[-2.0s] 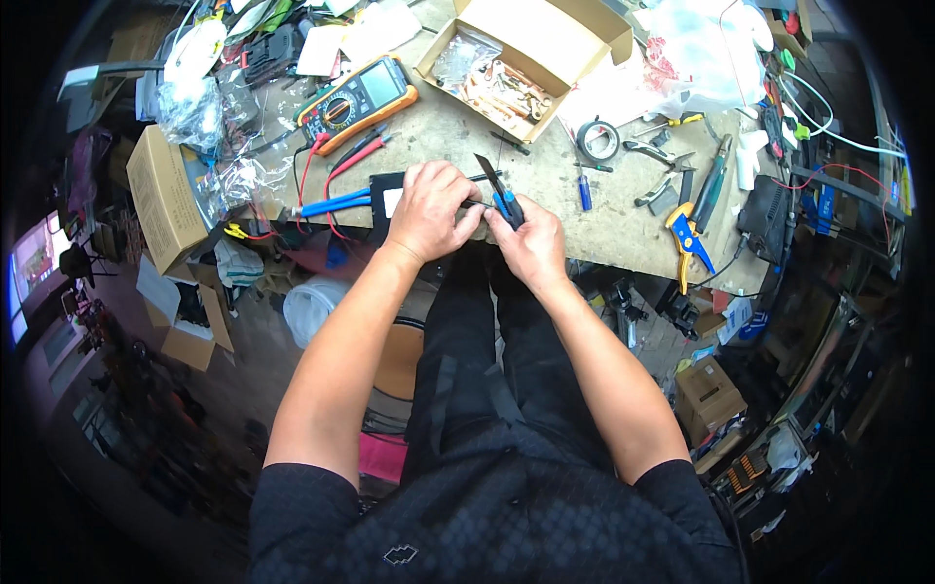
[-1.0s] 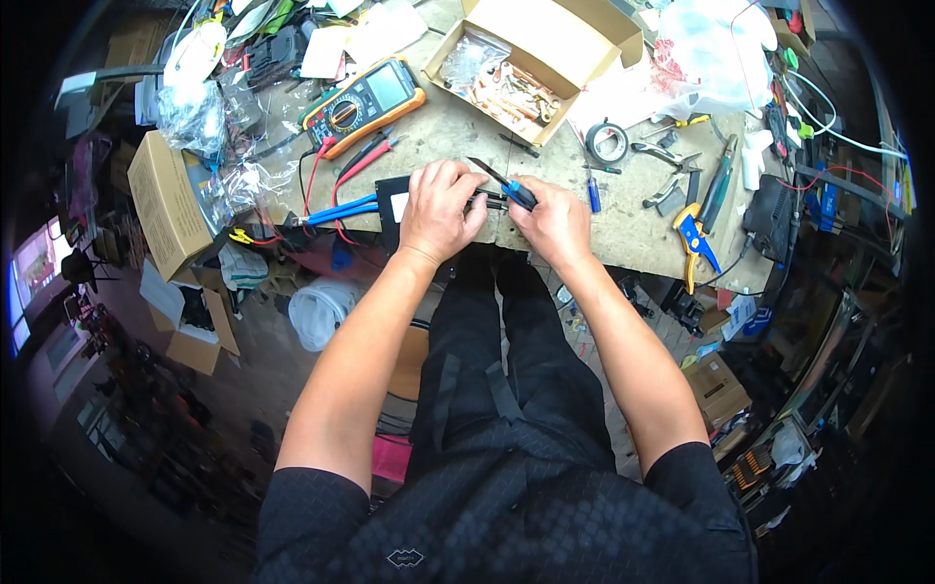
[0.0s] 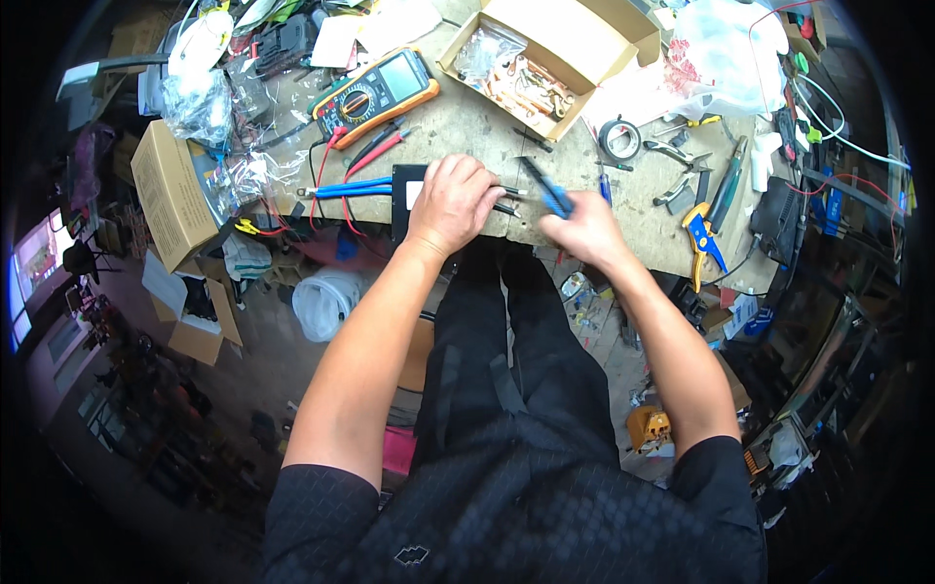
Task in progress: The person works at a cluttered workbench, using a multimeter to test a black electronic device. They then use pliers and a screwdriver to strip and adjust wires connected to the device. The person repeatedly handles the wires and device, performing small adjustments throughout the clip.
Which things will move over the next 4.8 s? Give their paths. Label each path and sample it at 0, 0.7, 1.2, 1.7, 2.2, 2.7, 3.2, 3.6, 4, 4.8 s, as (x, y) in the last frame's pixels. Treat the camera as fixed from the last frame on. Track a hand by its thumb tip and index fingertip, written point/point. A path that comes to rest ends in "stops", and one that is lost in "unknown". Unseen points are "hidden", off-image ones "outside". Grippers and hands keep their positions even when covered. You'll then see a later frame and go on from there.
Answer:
blue and black utility knife: (560, 203) (526, 263) (502, 249) (501, 247) (500, 241) (500, 239) (500, 233) (501, 227) (501, 227) (499, 238)
right hand: (547, 225)/(558, 228) (518, 264)/(521, 264) (499, 251)/(501, 259) (497, 248)/(498, 256) (502, 242)/(489, 262) (503, 240)/(492, 269) (500, 233)/(486, 257) (500, 227)/(486, 262) (500, 227)/(487, 260) (495, 236)/(483, 265)

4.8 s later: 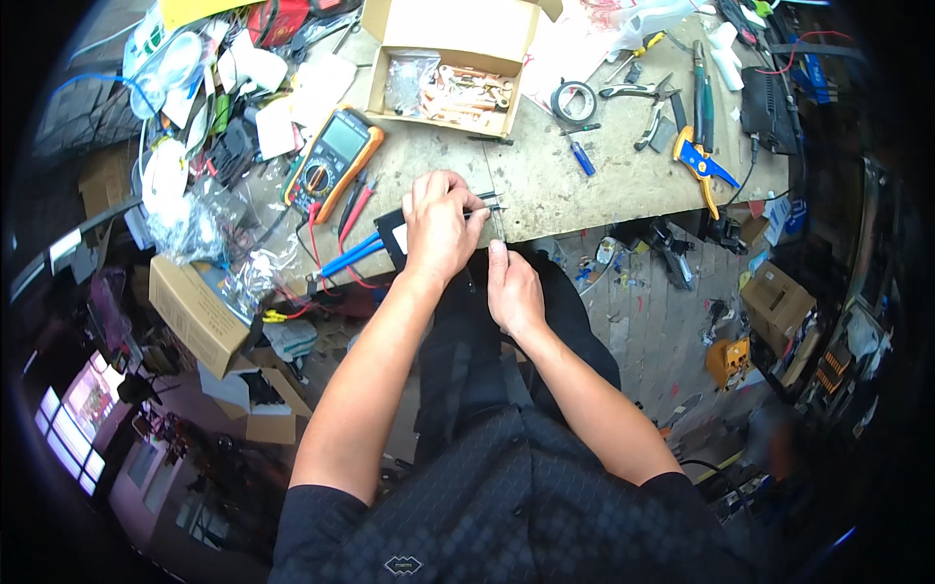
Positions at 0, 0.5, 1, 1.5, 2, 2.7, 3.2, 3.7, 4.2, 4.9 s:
blue and black utility knife: (503, 239) (506, 238) (499, 240) (497, 238) (496, 240) (494, 249) (495, 248) (493, 249) (535, 248) (517, 253)
right hand: (496, 240)/(499, 270) (498, 237)/(503, 267) (494, 242)/(498, 270) (494, 237)/(496, 263) (489, 237)/(491, 262) (488, 249)/(490, 273) (488, 248)/(488, 271) (483, 241)/(486, 270) (536, 246)/(516, 271) (513, 255)/(511, 271)

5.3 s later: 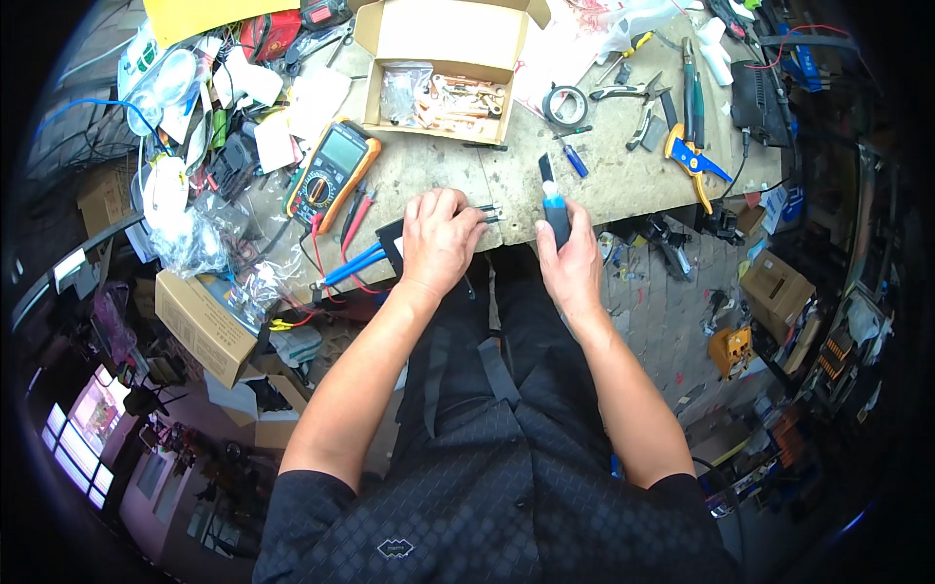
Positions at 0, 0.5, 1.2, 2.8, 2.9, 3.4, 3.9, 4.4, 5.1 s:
right hand: (542, 223)/(566, 201) (488, 235)/(490, 226) (493, 226)/(482, 234) (487, 228)/(497, 234) (488, 227)/(498, 234) (510, 227)/(506, 245) (494, 229)/(502, 250) (505, 236)/(508, 256) (622, 316)/(624, 293)

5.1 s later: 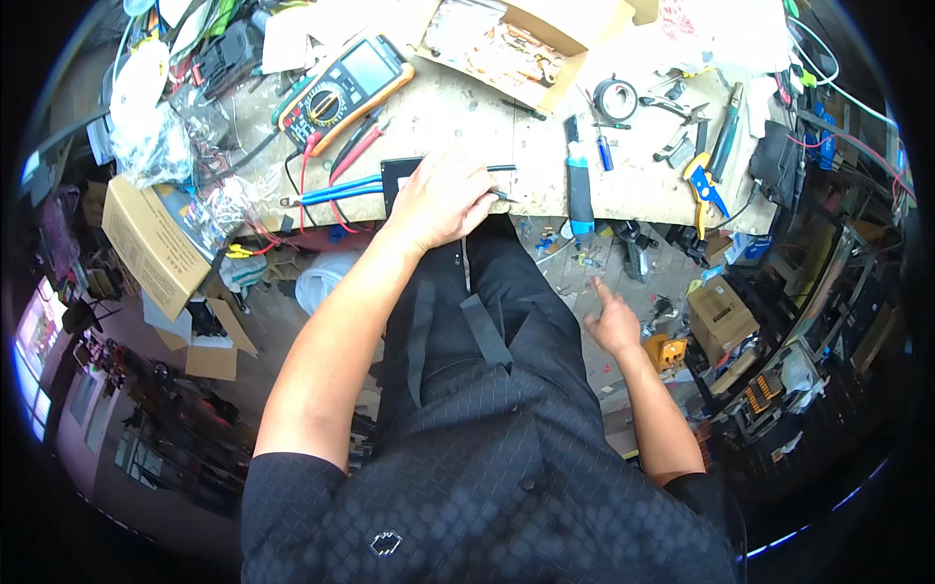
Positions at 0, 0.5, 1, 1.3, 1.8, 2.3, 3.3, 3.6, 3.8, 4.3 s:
blue and black utility knife: (579, 180) (580, 179) (503, 228) (516, 230) (489, 242) (490, 240) (497, 223) (502, 222) stops
left hand: (487, 196)/(490, 185) (477, 195)/(480, 189) (478, 179)/(486, 172) (485, 182)/(489, 167) (483, 185)/(486, 175) (484, 185)/(486, 178) (486, 173)/(488, 170) stops
right hand: (590, 306)/(596, 283) (570, 211)/(594, 193) (497, 236)/(499, 236) (509, 240)/(500, 240) (480, 255)/(475, 253) (482, 252)/(477, 251) (490, 232)/(490, 236) (493, 232)/(494, 239) stops

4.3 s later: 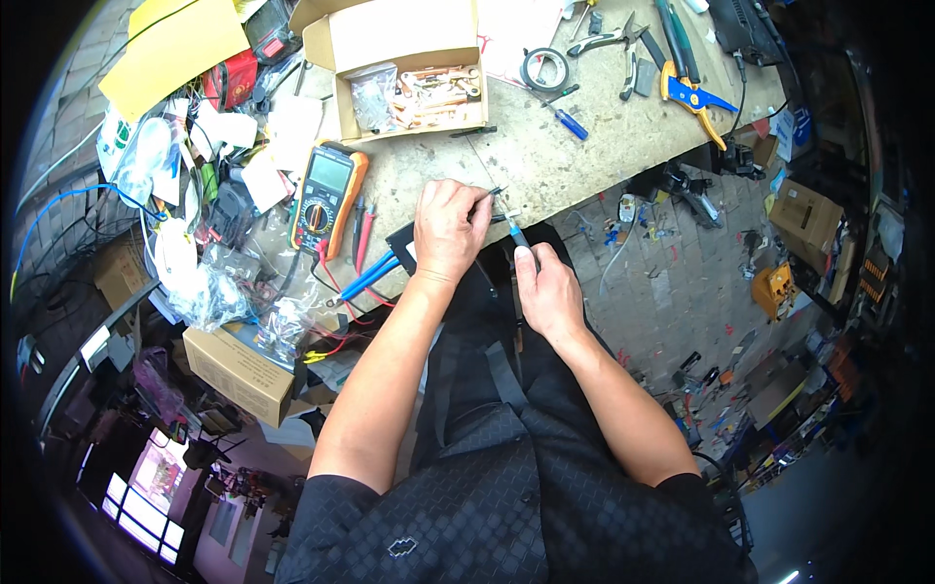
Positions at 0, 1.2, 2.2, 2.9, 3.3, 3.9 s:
right hand: (521, 251)/(533, 262) (516, 238)/(535, 251) (507, 232)/(527, 245) (514, 243)/(533, 256) (517, 248)/(536, 260) (524, 257)/(541, 267)

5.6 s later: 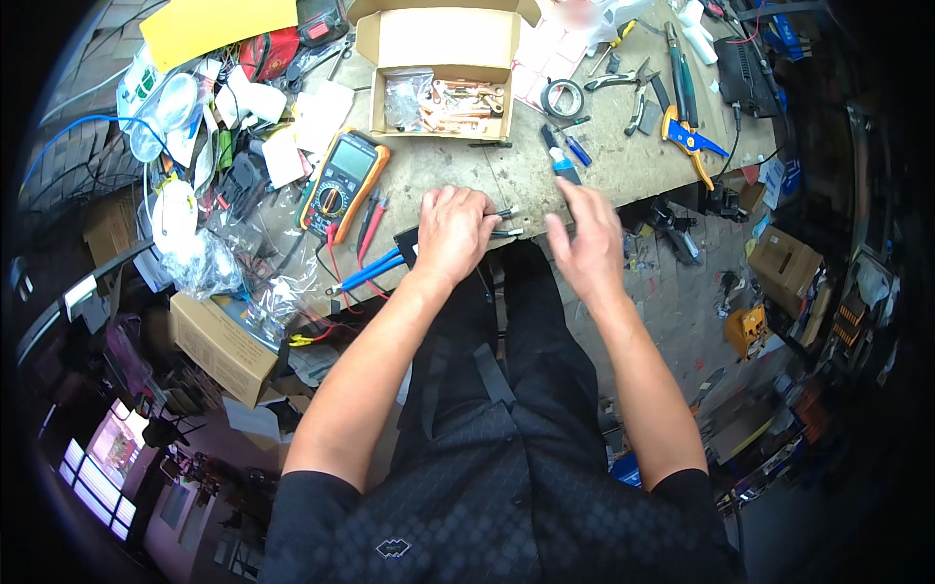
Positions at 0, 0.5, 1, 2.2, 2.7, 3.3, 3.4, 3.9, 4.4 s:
black electronic device with wires: (421, 254) (417, 271) hidden (492, 542) (531, 526) (509, 557) (507, 563) (496, 578) (442, 575)
left hand: (494, 221)/(488, 215) (491, 252)/(483, 243) (461, 271)/(462, 264) (658, 463)/(634, 447) (678, 416)/(651, 409) (664, 473)/(637, 463) (664, 480)/(637, 472) (643, 507)/(616, 495) (550, 443)/(523, 450)
right hand: (553, 219)/(563, 182) (506, 248)/(507, 249) (494, 258)/(483, 273) (679, 454)/(653, 469) (699, 420)/(688, 407) (670, 465)/(680, 456) (664, 471)/(678, 463) (641, 480)/(658, 477) (665, 353)/(662, 331)

